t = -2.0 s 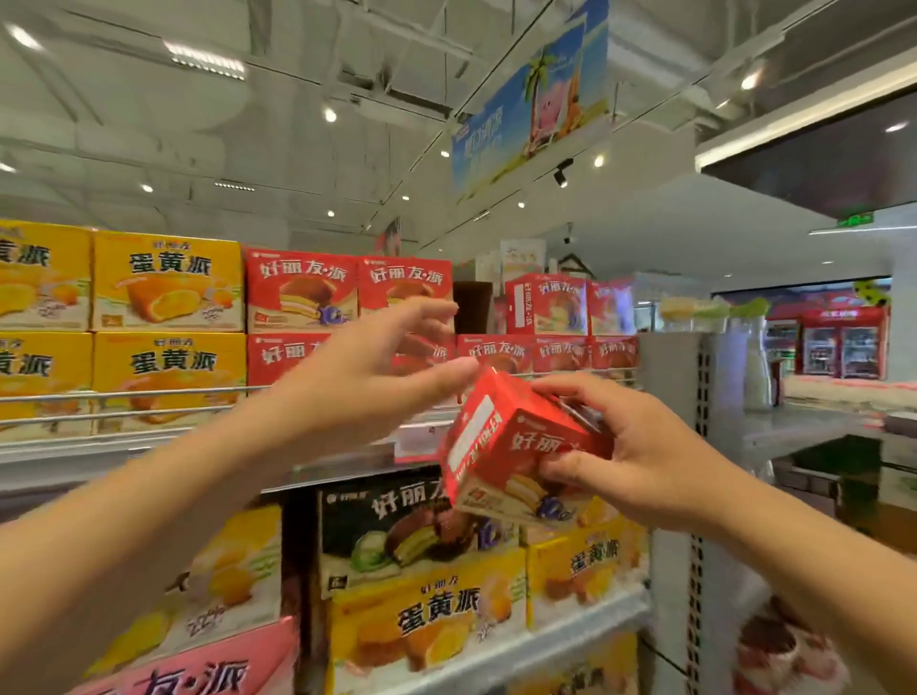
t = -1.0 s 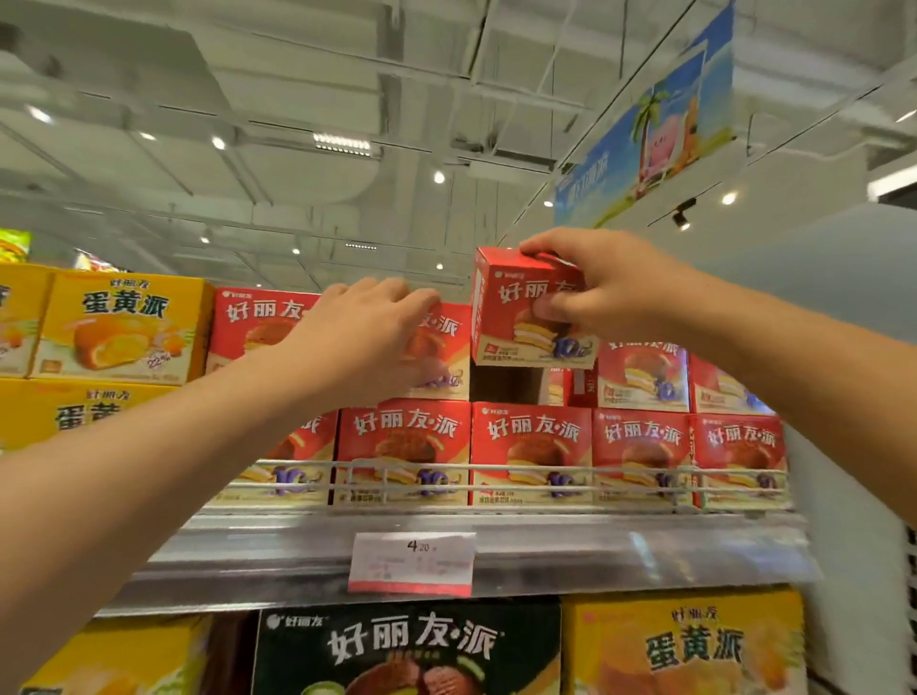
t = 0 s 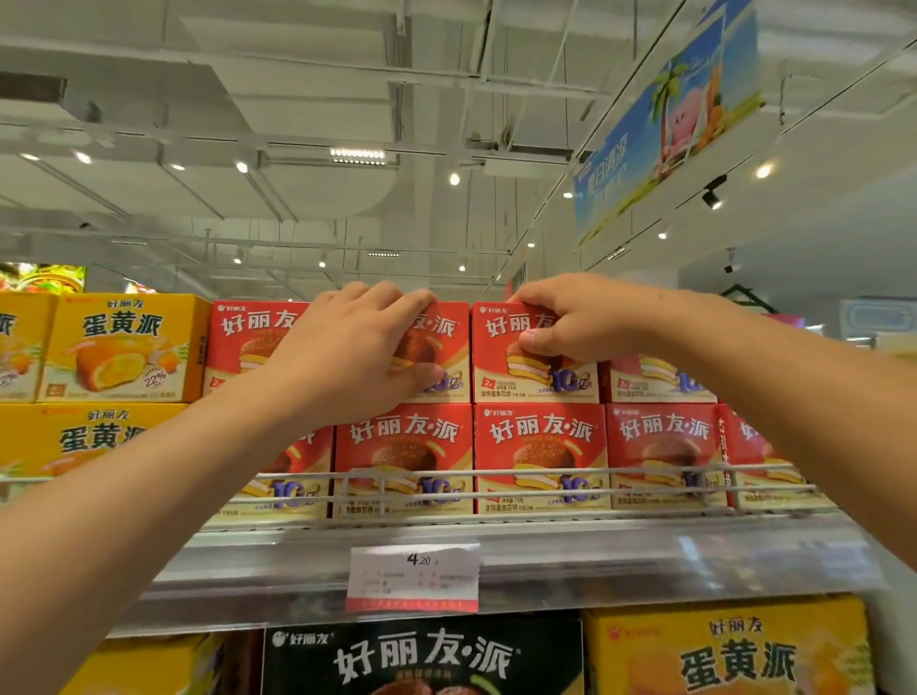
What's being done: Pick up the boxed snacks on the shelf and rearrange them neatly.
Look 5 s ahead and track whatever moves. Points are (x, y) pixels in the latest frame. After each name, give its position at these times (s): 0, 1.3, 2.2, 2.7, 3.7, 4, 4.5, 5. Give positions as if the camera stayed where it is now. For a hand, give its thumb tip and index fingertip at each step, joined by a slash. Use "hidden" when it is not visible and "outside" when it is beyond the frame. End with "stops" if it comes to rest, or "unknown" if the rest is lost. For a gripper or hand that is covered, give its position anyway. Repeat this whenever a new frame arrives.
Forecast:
green matcha pie box: (423, 661) (423, 661) (439, 677) (438, 678) outside outside outside outside
yellow custard pie box: (143, 669) (143, 669) (143, 669) (143, 669) (143, 669) (143, 669) (204, 643) (247, 638)
left hand: (446, 368)/(431, 285) (361, 574)/(342, 468) outside/(284, 646) outside outside outside outside outside
right hand: (507, 339)/(505, 324) (468, 549)/(468, 484) outside/(541, 627) outside/(547, 645) outside outside/(28, 632) outside/(142, 607) outside/(175, 605)

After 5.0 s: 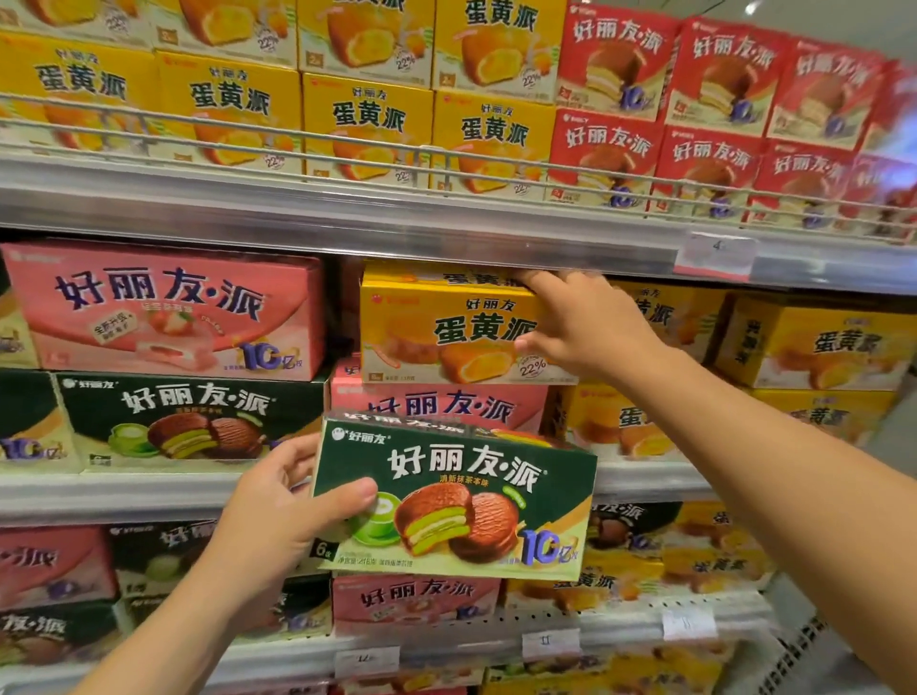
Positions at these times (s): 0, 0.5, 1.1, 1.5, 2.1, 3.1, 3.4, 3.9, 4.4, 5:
green matcha pie box: (451, 499) (600, 557) (698, 525) (680, 510) (662, 494) (392, 556) (130, 601) (120, 476) (113, 479) (123, 491)
yellow custard pie box: (473, 327) (640, 353) (691, 341) (663, 341) (654, 338) (629, 338) stops
left hand: (371, 503)/(349, 441) (532, 551)/(492, 478) (657, 533)/(590, 482) (646, 520)/(567, 468) (627, 500)/(549, 454) (266, 610)/(237, 554) outside outside outside outside/(47, 438)
right hand: (508, 340)/(519, 272) (691, 379)/(698, 297) (737, 358)/(741, 284) (699, 350)/(704, 299) (692, 341)/(693, 291) (481, 493)/(455, 464) (256, 515)/(263, 493) (221, 413)/(236, 405) (246, 299)/(305, 292) (234, 300)/(286, 280)

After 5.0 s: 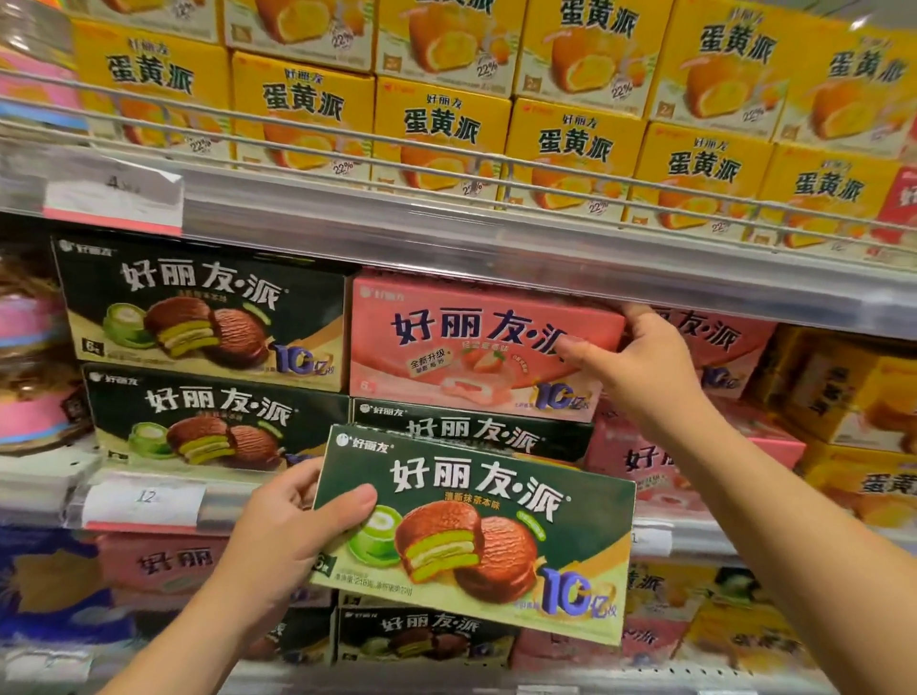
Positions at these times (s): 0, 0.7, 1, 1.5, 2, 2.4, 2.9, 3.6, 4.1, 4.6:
green matcha pie box: (473, 533) (608, 559) (647, 542) (652, 547) (665, 548) (653, 549) (583, 537) (483, 365) (479, 353) (479, 351)
pink strawberry pie box: (483, 348) (690, 376) (698, 372) (692, 373) (694, 372) (733, 378) stops
left hand: (372, 506)/(371, 465) (547, 526)/(536, 486) (627, 537)/(586, 494) (644, 538)/(589, 495) (645, 531)/(600, 489) (638, 531)/(601, 488) (564, 532)/(519, 473) (371, 407)/(339, 310) (380, 382)/(373, 295) (398, 384)/(393, 287)
right hand: (557, 345)/(579, 322) (782, 371)/(806, 331) (791, 372)/(817, 337) (781, 367)/(807, 336) (788, 365)/(810, 333) (845, 452)/(829, 406) (702, 555)/(658, 471) (546, 399)/(554, 318) (531, 346)/(547, 305) (528, 342)/(544, 295)

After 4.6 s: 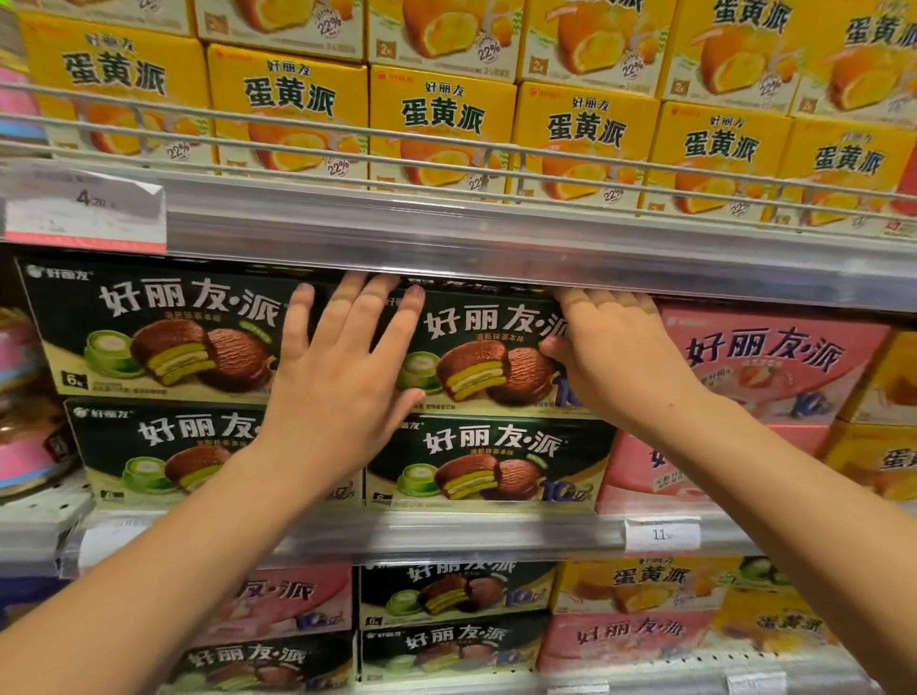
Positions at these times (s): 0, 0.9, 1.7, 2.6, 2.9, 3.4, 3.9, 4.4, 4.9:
pink strawberry pie box: (269, 602) (269, 602) (232, 600) outside outside outside outside outside outside
left hand: (411, 394)/(400, 292) (341, 628)/(357, 535) (219, 654)/(200, 610) outside/(352, 692) outside/(476, 647) outside outside/(744, 694) (607, 603)/(574, 564) (621, 627)/(587, 563)
right hand: (544, 340)/(556, 290) (521, 587)/(513, 514) (518, 610)/(514, 519) outside/(428, 639) outside outside outside outside/(841, 664) outside/(847, 681)

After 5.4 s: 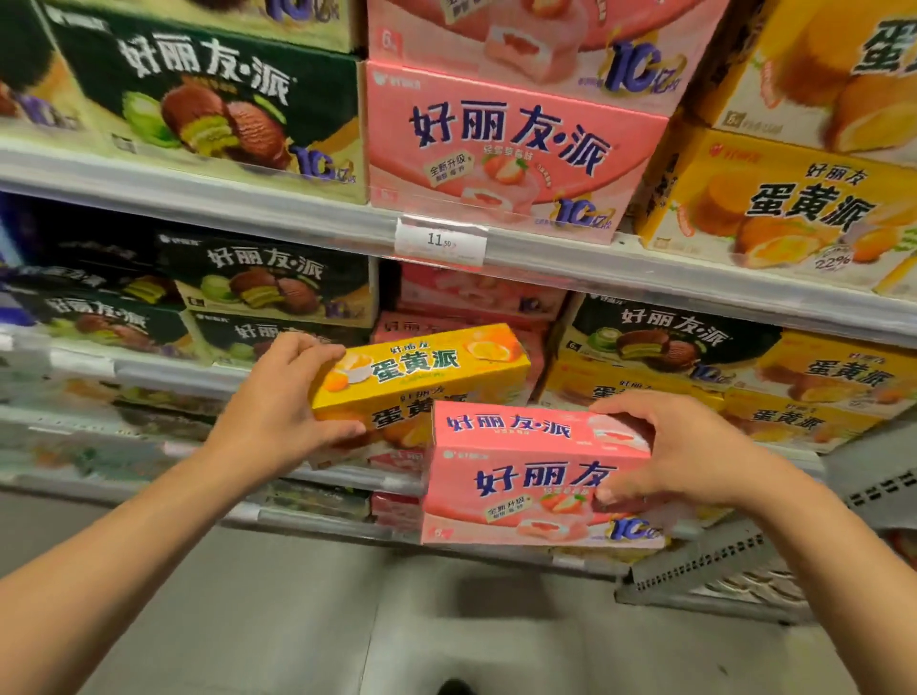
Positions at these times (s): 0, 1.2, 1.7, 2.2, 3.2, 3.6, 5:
pink strawberry pie box: (542, 477) (456, 313) (460, 313) (456, 314) (471, 311) stops
yellow custard pie box: (418, 387) (354, 441) (361, 429) (353, 423) (670, 563) (755, 514) (784, 524)
green matcha pie box: (666, 341) (666, 341) (666, 341) (666, 341) (666, 341) (666, 341) (624, 421)
left hand: (363, 433)/(342, 347) (309, 478)/(300, 399) (319, 463)/(308, 387) (305, 454)/(297, 377) (628, 560)/(637, 466) (755, 475)/(703, 397) (577, 448)/(559, 368)
right hand: (598, 508)/(587, 426) (508, 316)/(538, 330) (506, 313)/(533, 326) (494, 322)/(542, 328) (723, 606)/(715, 522) (814, 542)/(782, 456) (862, 560)/(818, 465)

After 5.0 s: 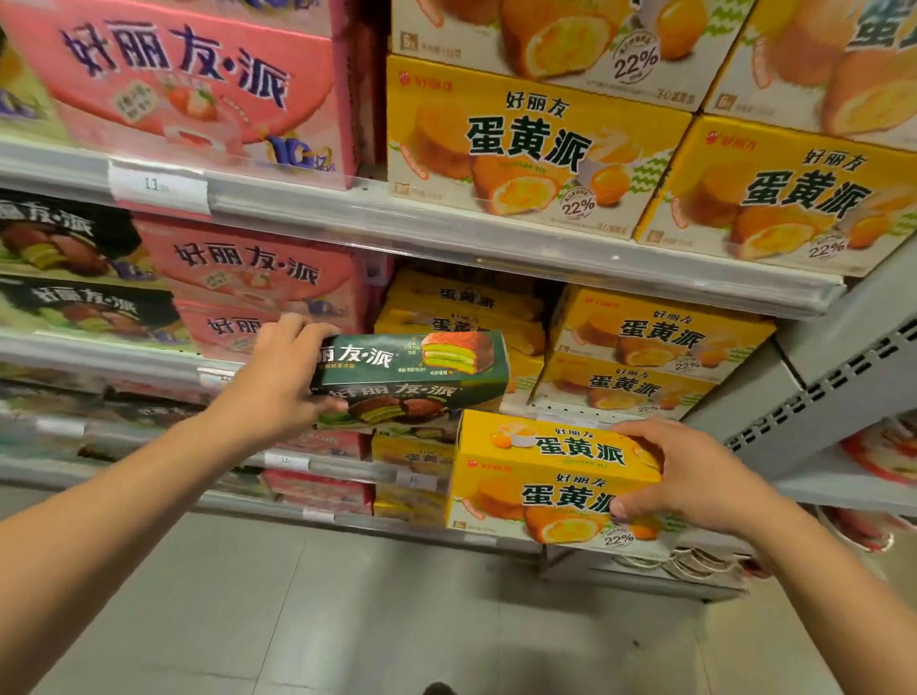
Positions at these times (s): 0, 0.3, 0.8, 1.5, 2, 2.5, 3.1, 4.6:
yellow custard pie box: (562, 484) (550, 415) (472, 303) (467, 296) (470, 301) stops
green matcha pie box: (405, 380) (297, 439) (261, 477) (283, 459) (274, 490) (286, 496) (289, 505) (332, 487)
left hand: (347, 408)/(334, 325) (236, 475)/(230, 390) (204, 506)/(202, 423) (231, 484)/(229, 413) (219, 514)/(222, 441) (230, 515)/(237, 446) (233, 522)/(241, 452) (284, 503)/(288, 435)
right hand: (607, 516)/(606, 425) (591, 465)/(607, 372) (493, 330)/(537, 298) (477, 353)/(465, 310) (406, 346)/(400, 340) (393, 336)/(392, 342) (379, 335)/(393, 348) (508, 302)/(515, 302)

